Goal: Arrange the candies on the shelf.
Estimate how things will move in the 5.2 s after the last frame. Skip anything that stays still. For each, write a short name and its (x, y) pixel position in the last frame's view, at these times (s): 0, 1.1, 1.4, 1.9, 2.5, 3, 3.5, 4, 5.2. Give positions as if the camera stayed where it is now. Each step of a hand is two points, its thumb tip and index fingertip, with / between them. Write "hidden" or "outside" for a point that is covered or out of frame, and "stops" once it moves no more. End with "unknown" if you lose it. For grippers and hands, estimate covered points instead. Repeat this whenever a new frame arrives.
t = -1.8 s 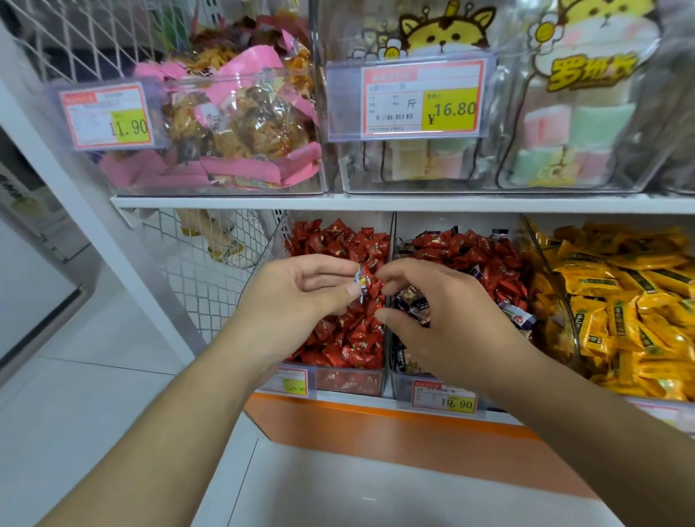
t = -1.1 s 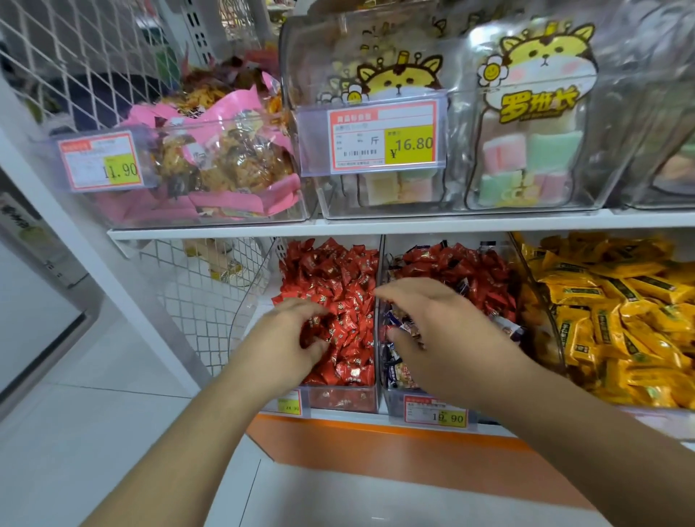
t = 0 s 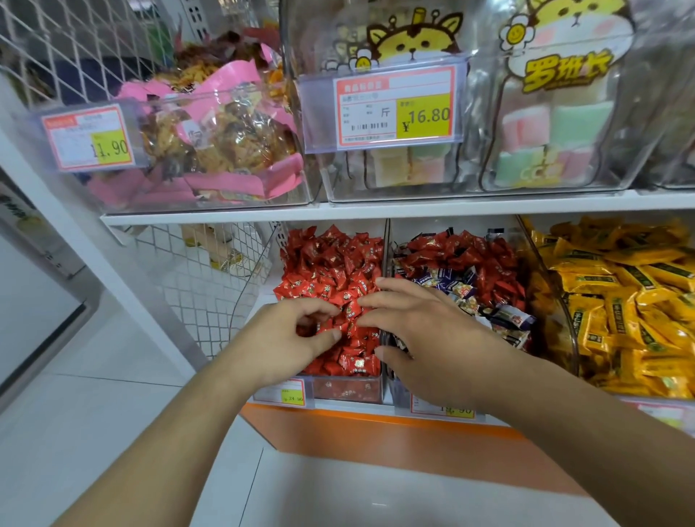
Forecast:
small navy and white wrapped candy: hidden hidden hidden hidden hidden hidden (323, 296) (361, 287) hidden
left hand: (340, 332)/(341, 311) (320, 324)/(326, 315) (332, 328)/(334, 339) (324, 328)/(327, 309) (319, 327)/(327, 323) (324, 317)/(328, 320) (312, 288)/(316, 291) (349, 277)/(351, 279) (336, 310)/(331, 302)
right hand: (373, 343)/(350, 314) (373, 345)/(353, 317) (373, 344)/(352, 318) (371, 346)/(353, 320) (371, 346)/(352, 319) (372, 347)/(353, 321) (373, 342)/(351, 309) (372, 315)/(369, 280) (369, 333)/(352, 288)

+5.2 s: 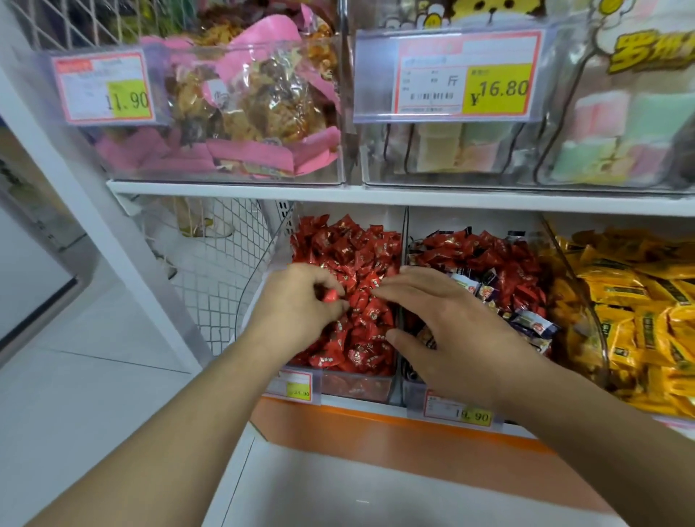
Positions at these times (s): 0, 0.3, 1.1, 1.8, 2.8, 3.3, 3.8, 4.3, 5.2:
left hand: (349, 303)/(344, 294) (328, 287)/(330, 278) (349, 324)/(346, 312) (395, 358)/(387, 314) (344, 307)/(351, 280) (367, 342)/(367, 309) (372, 352)/(384, 327) (381, 331)/(373, 296) (385, 367)/(384, 303)

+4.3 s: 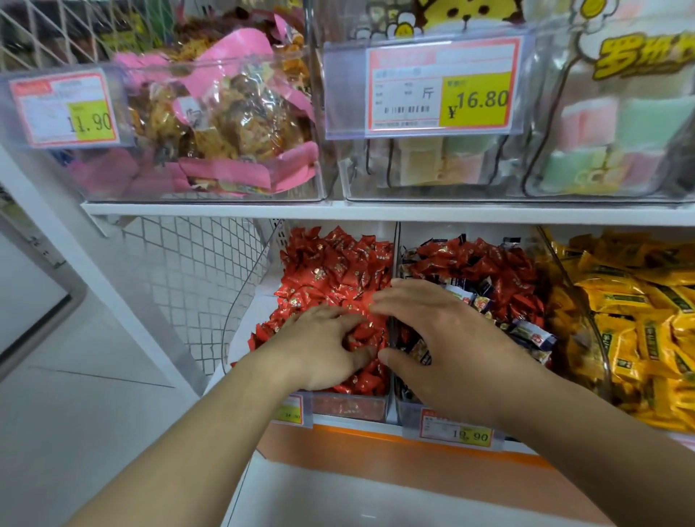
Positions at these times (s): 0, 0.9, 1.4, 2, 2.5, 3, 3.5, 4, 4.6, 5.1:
left hand: (374, 346)/(366, 308) (379, 385)/(377, 316) (361, 368)/(369, 310) (373, 312)/(373, 273) (360, 349)/(375, 316) (375, 354)/(385, 311) (364, 340)/(364, 322) (355, 386)/(367, 361) (358, 337)/(356, 322) (345, 358)/(361, 315)

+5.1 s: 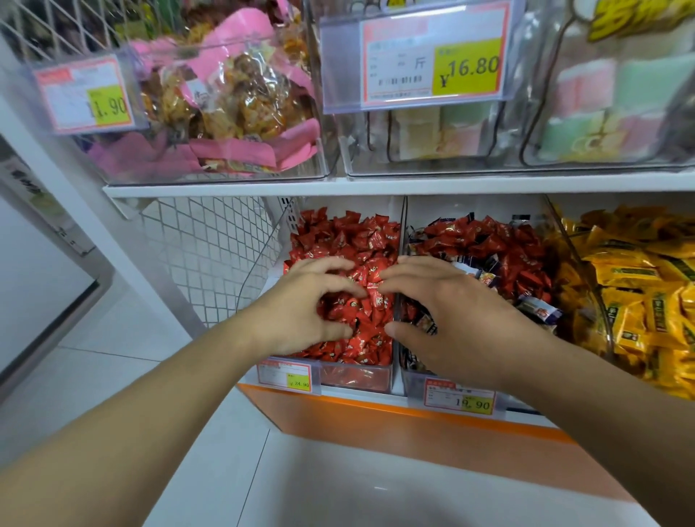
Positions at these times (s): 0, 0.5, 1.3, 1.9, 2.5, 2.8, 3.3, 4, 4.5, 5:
left hand: (353, 333)/(368, 293) (350, 317)/(353, 302) (295, 330)/(305, 294) (291, 334)/(300, 287) (295, 334)/(305, 295) (294, 333)/(298, 286) (294, 333)/(299, 289) (292, 332)/(293, 274) (293, 332)/(296, 279) (292, 331)/(297, 283)
right hand: (382, 320)/(369, 272) (382, 321)/(368, 277) (327, 336)/(307, 327) (337, 347)/(301, 342) (346, 299)/(307, 304) (329, 346)/(301, 338) (347, 305)/(305, 303) (339, 312)/(294, 311) (338, 306)/(312, 320) (339, 313)/(330, 327)

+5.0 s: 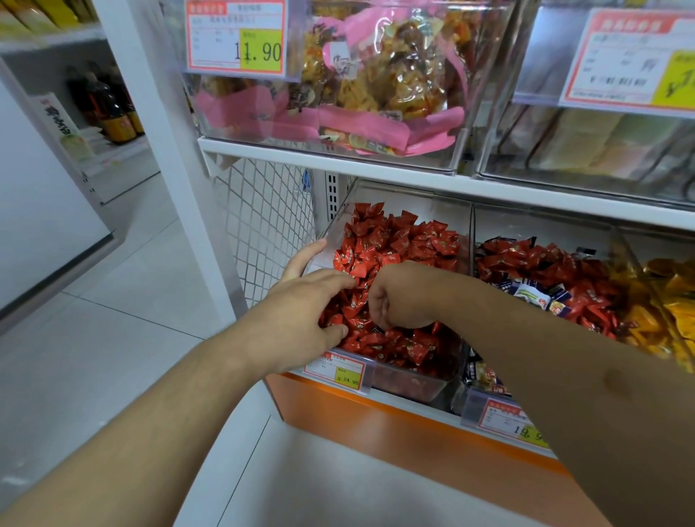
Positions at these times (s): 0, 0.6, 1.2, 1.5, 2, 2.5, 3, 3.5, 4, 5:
small navy and white wrapped candy: hidden hidden (432, 293) (480, 299) hidden hidden hidden hidden hidden hidden
small navy and white wrapped candy: hidden hidden hidden (439, 292) (510, 304) hidden hidden hidden hidden hidden
left hand: (348, 324)/(359, 274) (347, 324)/(358, 274) (425, 282)/(421, 286) (424, 291)/(434, 291) (499, 306)/(486, 307) (356, 293)/(329, 235) (356, 289)/(327, 246) (357, 289)/(333, 251) (357, 292)/(335, 251) (350, 282)/(340, 252)
right hand: (390, 313)/(379, 325) (383, 310)/(384, 312) (435, 269)/(438, 281) (484, 270)/(491, 285) (504, 312)/(514, 302) (449, 302)/(419, 283) (406, 334)/(354, 310) (403, 310)/(349, 297) (399, 343)/(382, 337) (405, 312)/(349, 311)

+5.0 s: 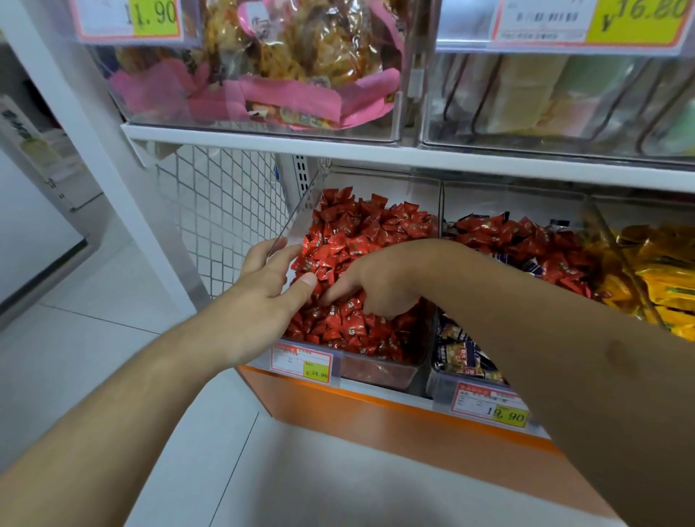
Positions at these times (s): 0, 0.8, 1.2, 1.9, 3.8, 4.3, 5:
left hand: (311, 272)/(302, 241) (314, 272)/(305, 241) (316, 276)/(303, 242) (316, 274)/(304, 243) (319, 281)/(312, 244) stops
right hand: (374, 299)/(318, 302) (366, 342)/(312, 326) (383, 293)/(322, 283) (365, 323)/(321, 331) unknown

